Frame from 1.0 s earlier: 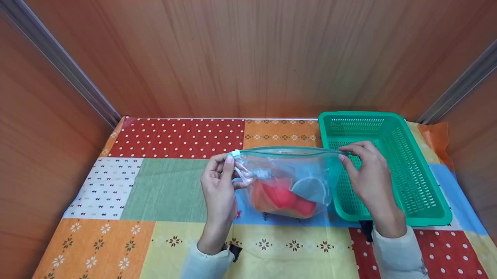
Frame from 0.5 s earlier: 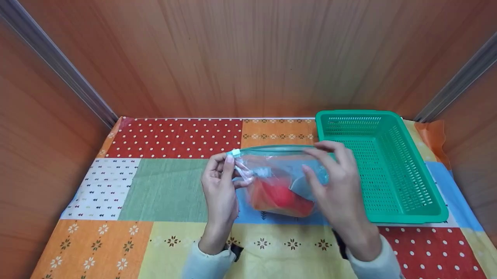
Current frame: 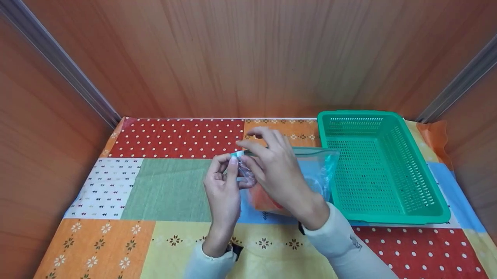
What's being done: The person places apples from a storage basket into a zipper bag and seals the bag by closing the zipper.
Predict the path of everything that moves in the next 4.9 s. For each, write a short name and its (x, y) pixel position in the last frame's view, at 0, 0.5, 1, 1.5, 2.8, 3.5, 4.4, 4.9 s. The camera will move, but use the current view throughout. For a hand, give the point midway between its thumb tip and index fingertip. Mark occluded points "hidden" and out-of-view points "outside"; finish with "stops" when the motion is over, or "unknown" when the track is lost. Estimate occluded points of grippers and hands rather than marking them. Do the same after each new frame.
left hand: (234, 158) (234, 160) (232, 162) (227, 161) (220, 159) (218, 159) (216, 160) (214, 161)
right hand: (235, 154) (235, 156) (248, 152) (264, 145) (291, 144) (306, 143) (323, 145) (332, 146)

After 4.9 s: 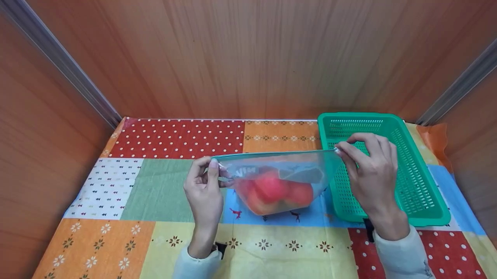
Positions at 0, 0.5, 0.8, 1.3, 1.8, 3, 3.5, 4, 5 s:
clear zipper bag with apples: (275, 182) (275, 184) (275, 186) (276, 193) (271, 203) (262, 231) (262, 231) (262, 231) (266, 225)
left hand: (215, 162) (213, 162) (212, 164) (211, 170) (212, 186) (219, 207) (225, 180) (232, 176) (229, 178)
right hand: (333, 148) (337, 150) (338, 154) (338, 171) (330, 196) (305, 233) (300, 203) (299, 194) (299, 181)

